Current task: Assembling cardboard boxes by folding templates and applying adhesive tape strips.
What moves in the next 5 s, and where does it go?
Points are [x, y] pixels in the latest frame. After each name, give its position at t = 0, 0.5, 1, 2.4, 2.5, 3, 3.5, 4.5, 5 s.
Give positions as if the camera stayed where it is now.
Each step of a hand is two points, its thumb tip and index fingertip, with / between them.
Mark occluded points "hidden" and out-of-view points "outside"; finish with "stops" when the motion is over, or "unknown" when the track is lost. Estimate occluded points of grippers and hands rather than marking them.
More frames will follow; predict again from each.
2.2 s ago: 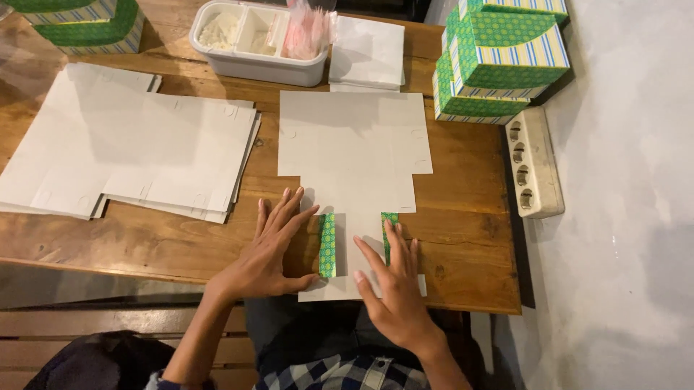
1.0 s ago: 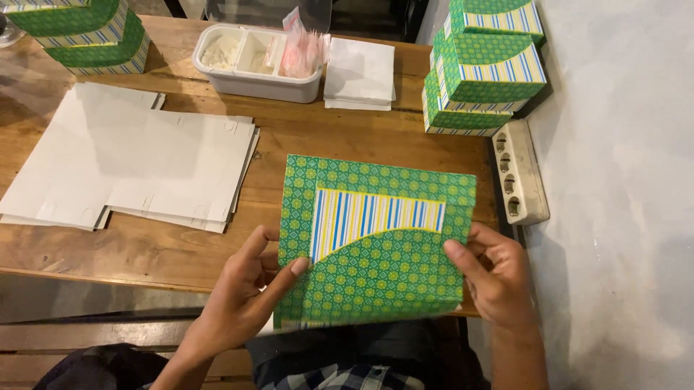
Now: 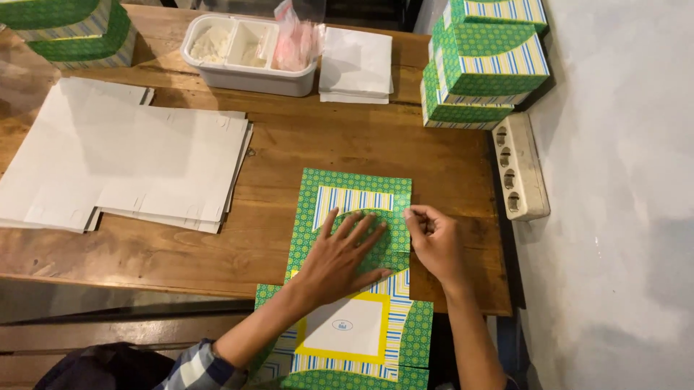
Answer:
left hand: [392, 274]/[384, 228] [395, 273]/[387, 219] [394, 273]/[383, 224] [382, 242]/[380, 222] [376, 233]/[379, 219] [378, 239]/[374, 221] stops
right hand: [405, 215]/[405, 214] [389, 230]/[385, 213] [387, 240]/[395, 198] [391, 196]/[401, 167] [391, 198]/[401, 169] [386, 237]/[401, 197] [385, 240]/[406, 197] [387, 211]/[406, 176] [385, 242]/[405, 201]

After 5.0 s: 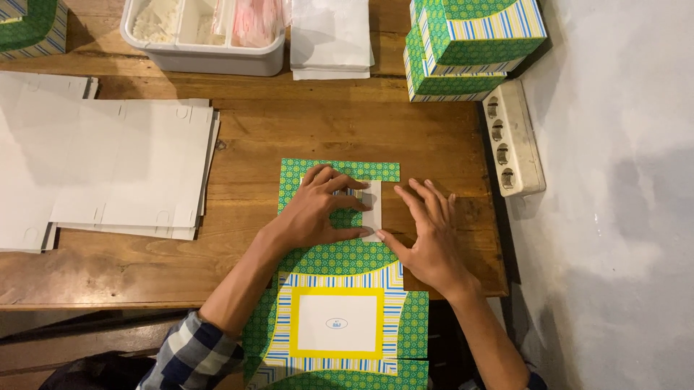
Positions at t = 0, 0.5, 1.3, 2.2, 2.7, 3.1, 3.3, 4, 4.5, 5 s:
left hand: [368, 233]/[363, 211] [367, 238]/[367, 210] [319, 261]/[277, 212] [308, 205]/[277, 183] [292, 215]/[269, 183] [314, 250]/[299, 207] [315, 248]/[309, 207] [307, 241]/[304, 186] [309, 243]/[302, 190] [305, 245]/[294, 184]
right hand: [376, 235]/[395, 188] [378, 198]/[391, 162] [337, 229]/[343, 191] [335, 231]/[343, 193] [332, 237]/[320, 202] [339, 240]/[328, 205] [347, 248]/[318, 208] [341, 244]/[317, 210] [316, 239]/[308, 191] [315, 238]/[309, 195]

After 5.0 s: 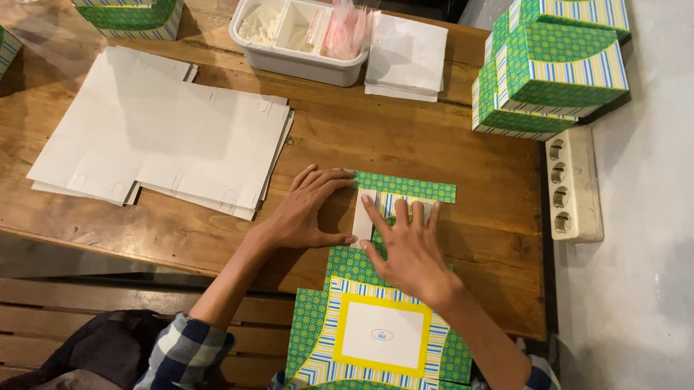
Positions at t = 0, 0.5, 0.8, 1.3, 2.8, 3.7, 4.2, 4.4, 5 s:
left hand: [354, 245]/[354, 186] [356, 237]/[353, 180] [361, 218]/[356, 164] [361, 190]/[357, 141] [361, 198]/[354, 149] [358, 245]/[347, 185] [357, 225]/[346, 172] [358, 209]/[348, 158] [361, 195]/[349, 146]

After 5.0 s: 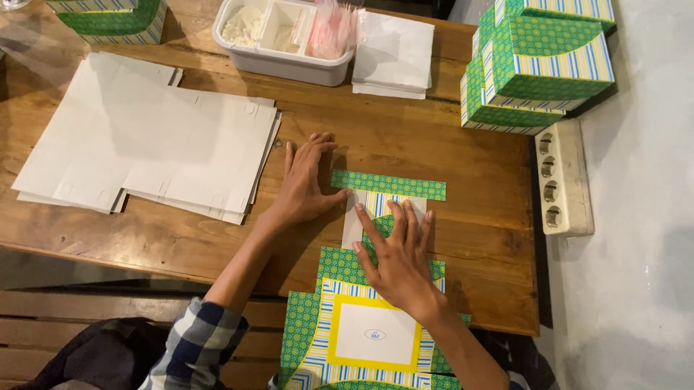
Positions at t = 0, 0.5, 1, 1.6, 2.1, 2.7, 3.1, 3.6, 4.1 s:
green patterned cardboard box template with white inside: [381, 286] [387, 289] [402, 207] [376, 227] [365, 225] stops
left hand: [350, 196]/[337, 147] [369, 260]/[348, 215] [321, 179]/[323, 166] [310, 270]/[324, 261] [324, 267]/[353, 247] [353, 267]/[360, 246] [401, 299]/[402, 246] [412, 300]/[404, 243] [410, 302]/[401, 232]
right hand: [356, 246]/[356, 208] [422, 236]/[436, 202] [530, 175]/[548, 166] [455, 300]/[442, 314] [390, 295]/[377, 303] [400, 297]/[389, 296] [424, 275]/[424, 273] [427, 270]/[425, 240] [408, 268]/[402, 239]

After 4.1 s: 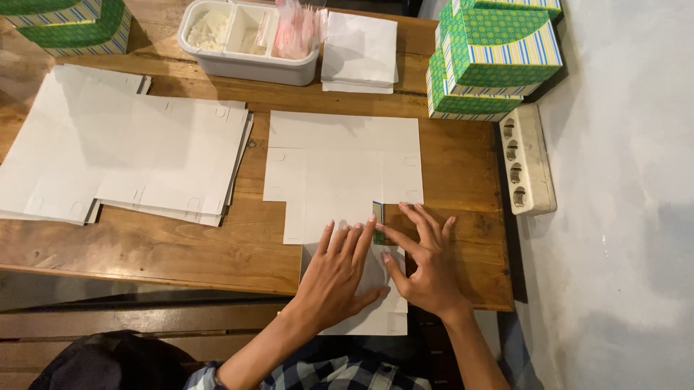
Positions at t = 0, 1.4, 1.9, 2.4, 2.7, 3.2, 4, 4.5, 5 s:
left hand: [389, 289]/[375, 221] [363, 247]/[371, 231] [363, 245]/[372, 230] [363, 245]/[371, 231] [365, 245]/[372, 230] [365, 246]/[371, 231] [360, 253]/[364, 230] [303, 253]/[278, 208] [295, 257]/[286, 210]
right hand: [385, 255]/[377, 228] [383, 219]/[404, 205] [383, 213]/[405, 200] [383, 241]/[407, 222] [379, 226]/[406, 206] [380, 203]/[405, 188] [380, 225]/[397, 206] [382, 206]/[377, 192] [382, 225]/[376, 200]

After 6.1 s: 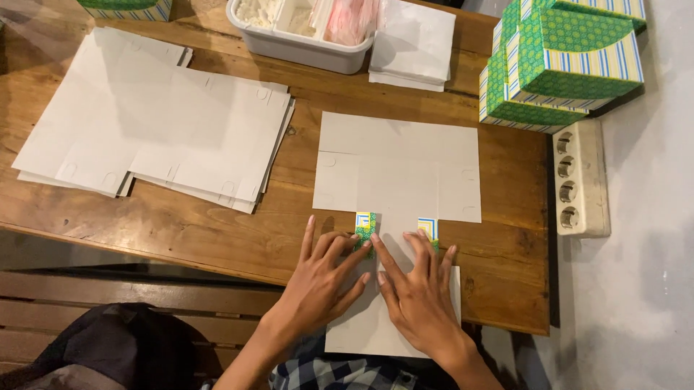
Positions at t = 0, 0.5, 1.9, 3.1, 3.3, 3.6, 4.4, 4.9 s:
left hand: [370, 275]/[371, 245] [362, 248]/[363, 209] [358, 252]/[362, 208] [361, 220]/[361, 182] [362, 234]/[359, 191] [359, 250]/[355, 200] [362, 213]/[359, 184] [353, 234]/[372, 211]
right hand: [381, 276]/[372, 238] [376, 273]/[373, 238] [377, 273]/[375, 238] [378, 273]/[377, 239] [378, 273]/[377, 238] [378, 273]/[376, 238] [378, 271]/[378, 236] [442, 265]/[409, 236]

